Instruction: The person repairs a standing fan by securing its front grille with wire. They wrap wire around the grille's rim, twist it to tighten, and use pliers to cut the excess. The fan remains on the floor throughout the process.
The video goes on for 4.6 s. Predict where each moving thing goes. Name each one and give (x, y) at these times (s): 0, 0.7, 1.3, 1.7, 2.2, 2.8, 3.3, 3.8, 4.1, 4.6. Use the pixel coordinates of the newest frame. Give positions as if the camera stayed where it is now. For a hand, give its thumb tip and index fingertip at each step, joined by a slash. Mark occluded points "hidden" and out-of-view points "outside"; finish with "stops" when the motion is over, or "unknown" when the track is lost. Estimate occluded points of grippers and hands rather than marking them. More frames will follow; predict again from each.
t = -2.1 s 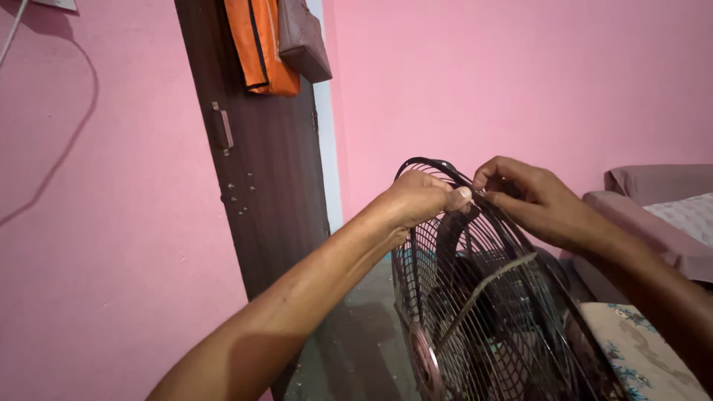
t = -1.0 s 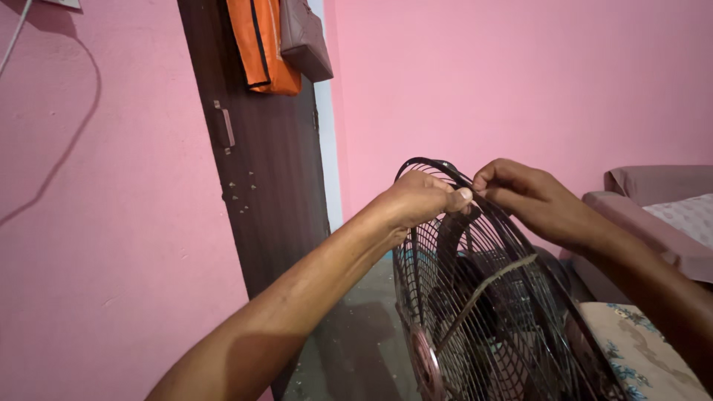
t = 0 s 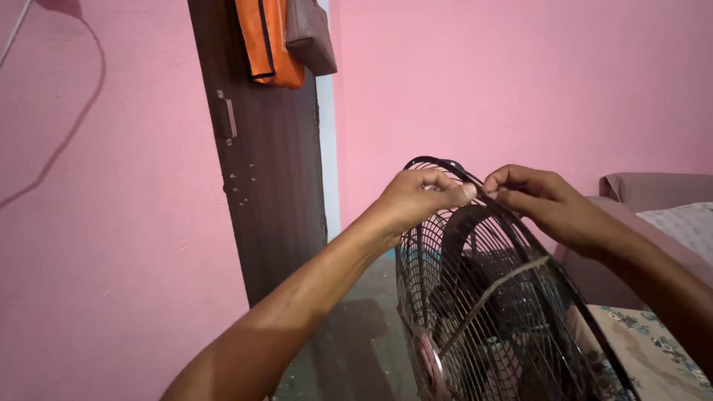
black wire fan grille: (494, 306) (492, 308) (491, 306) (492, 308) (498, 314) (503, 334) (489, 322) stops
black grille rim ring: (515, 290) (519, 289) (520, 287) (521, 287) (532, 294) (538, 314) (509, 310) stops
left hand: (473, 193)/(464, 200) (426, 191)/(435, 187) (439, 185)/(442, 188) (452, 188)/(463, 184) (458, 187)/(459, 180) (501, 228)/(468, 217) (515, 243)/(449, 217) (517, 256)/(494, 217) (513, 250)/(496, 212) (517, 254)/(506, 213)
right hand: (497, 195)/(483, 200) (502, 194)/(487, 196) (506, 192)/(491, 197) (503, 195)/(488, 198) (509, 193)/(495, 195) (525, 185)/(520, 187) (530, 194)/(525, 194) (535, 199)/(525, 198) (533, 203)/(524, 201) (532, 211)/(512, 213)

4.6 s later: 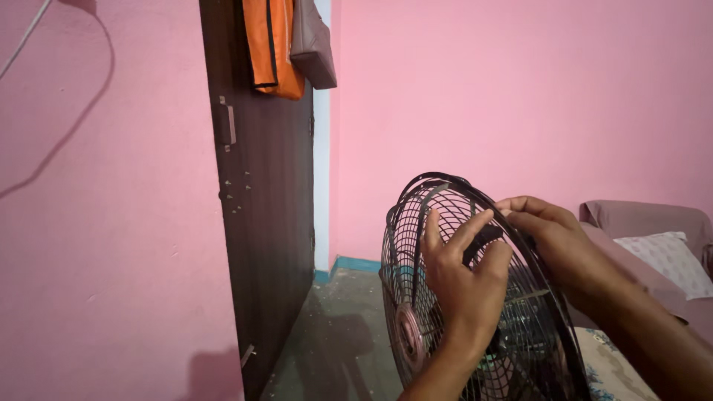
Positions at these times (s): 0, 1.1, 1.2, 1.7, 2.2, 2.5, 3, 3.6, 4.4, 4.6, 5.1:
black wire fan grille: (477, 310) (477, 309) (474, 307) (468, 304) (471, 310) (473, 311) (473, 310) (467, 297) (460, 290) stops
black grille rim ring: (490, 301) (491, 301) (489, 300) (481, 297) (483, 301) (485, 303) (485, 303) (480, 292) (475, 288) stops
left hand: (499, 250)/(489, 216) (500, 248)/(463, 214) (496, 247)/(463, 218) (435, 220)/(422, 223) (414, 228)/(406, 221) (420, 232)/(414, 224) (412, 226)/(411, 218) (413, 212)/(415, 204) (472, 218)/(447, 191) (467, 219)/(453, 195) (466, 215)/(459, 198)
right hand: (512, 216)/(495, 219) (505, 206)/(496, 206) (507, 207)/(495, 211) (491, 207)/(488, 208) (491, 208)/(488, 212) (493, 211)/(488, 216) (491, 210)/(487, 213) (507, 215)/(495, 211) (499, 209)/(490, 208) stops

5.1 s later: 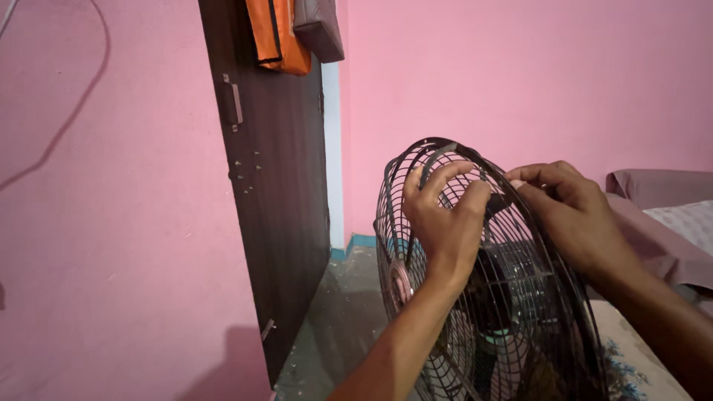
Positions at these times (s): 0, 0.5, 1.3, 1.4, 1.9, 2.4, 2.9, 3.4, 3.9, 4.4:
black wire fan grille: (470, 274) (472, 277) (477, 278) (479, 278) (480, 280) (479, 283) (484, 296) (485, 303) (483, 299) (479, 296)
black grille rim ring: (488, 272) (490, 275) (493, 276) (494, 276) (497, 280) (498, 283) (507, 291) (512, 296) (506, 291) (505, 293)
left hand: (481, 192)/(474, 174) (478, 190)/(471, 175) (489, 183)/(475, 178) (490, 186)/(476, 179) (495, 189)/(478, 180) (493, 192)/(477, 180) (484, 186)/(449, 164) (463, 187)/(445, 175) (443, 153)/(435, 144) (432, 136)/(432, 138)
right hand: (519, 185)/(509, 182) (515, 183)/(505, 178) (516, 186)/(503, 180) (517, 186)/(503, 180) (518, 180)/(510, 182) (537, 183)/(516, 183) (526, 226)/(526, 194) (550, 230)/(530, 212) (578, 305)/(597, 270) (532, 376)/(613, 334)

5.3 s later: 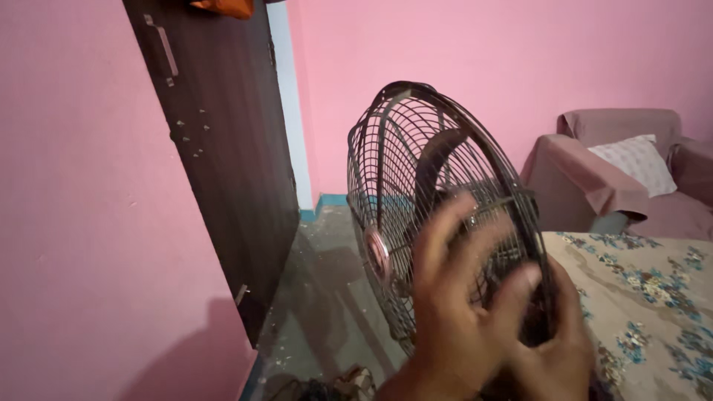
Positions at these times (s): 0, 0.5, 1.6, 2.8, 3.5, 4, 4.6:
black wire fan grille: (437, 234) (436, 236) (458, 232) (442, 227) (466, 247) (436, 256) (436, 256)
black grille rim ring: (468, 228) (463, 234) (479, 236) (468, 232) (495, 247) (466, 253) (466, 253)
left hand: (530, 271)/(495, 225) (551, 338)/(532, 306) (584, 384)/(562, 370) (565, 373)/(561, 336) outside/(623, 361) outside outside
right hand: (490, 308)/(535, 260) (536, 328)/(551, 287) (480, 367)/(525, 340) (567, 378)/(566, 352) (622, 400)/(631, 364) outside outside

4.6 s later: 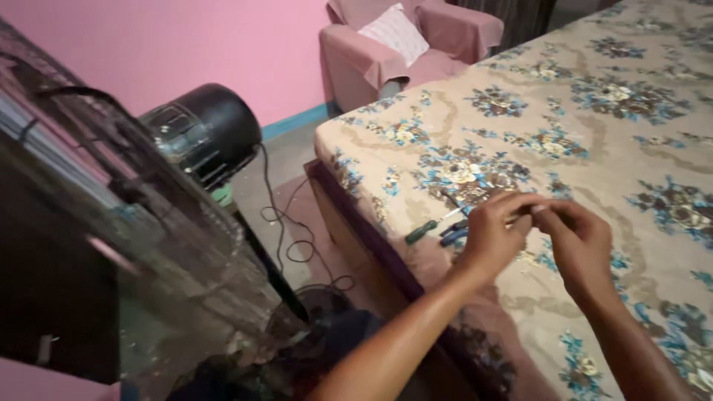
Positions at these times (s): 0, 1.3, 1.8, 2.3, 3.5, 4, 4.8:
black wire fan grille: (128, 212) (128, 212) (128, 212) (128, 212) (98, 205) stops
black grille rim ring: (156, 195) (156, 195) (156, 195) (156, 195) (118, 187) (125, 182) (128, 186)
small metal fastener: hidden (522, 251) (490, 238) (400, 211) hidden hidden hidden
left hand: (531, 216)/(542, 198) (509, 248)/(512, 251) (498, 237)/(497, 232) (410, 228)/(407, 221) (202, 292)/(206, 284) (205, 285)/(207, 274) (210, 280)/(224, 271)
right hand: (542, 215)/(538, 206) (534, 252)/(536, 248) (546, 235)/(541, 234) (435, 210)/(428, 191) (274, 226)/(273, 218) (276, 209)/(279, 203) (227, 211)/(229, 195)

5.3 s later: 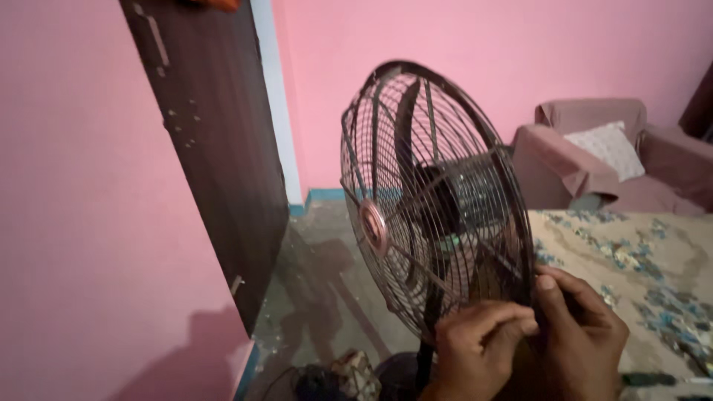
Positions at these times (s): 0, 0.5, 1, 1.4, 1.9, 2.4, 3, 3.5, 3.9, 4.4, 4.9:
black wire fan grille: (429, 206) (428, 196) (429, 202) (427, 200) (443, 206) (443, 207) (439, 194) (436, 196) (435, 196) (445, 201) (454, 208)
black grille rim ring: (451, 204) (450, 191) (453, 196) (450, 198) (467, 203) (466, 205) (463, 192) (455, 194) (457, 190) (470, 198) (485, 205)
left hand: (526, 315)/(526, 308) (504, 310)/(505, 306) (510, 313)/(513, 308) (486, 323)/(487, 313) (455, 348)/(455, 349) (451, 341)/(451, 340) (434, 337)/(436, 336) (442, 331)/(441, 331) (445, 328)/(444, 328) (435, 341)/(436, 340) (431, 332)/(435, 329)
right hand: (544, 283)/(540, 270) (557, 327)/(554, 316) (527, 355)/(529, 338) (518, 348)/(522, 335) (535, 351)/(540, 341) (530, 356)/(536, 346) (515, 347)/(517, 344) (516, 346)/(521, 339) (511, 351)/(519, 342) (509, 357)/(519, 355) (513, 361)/(521, 361)

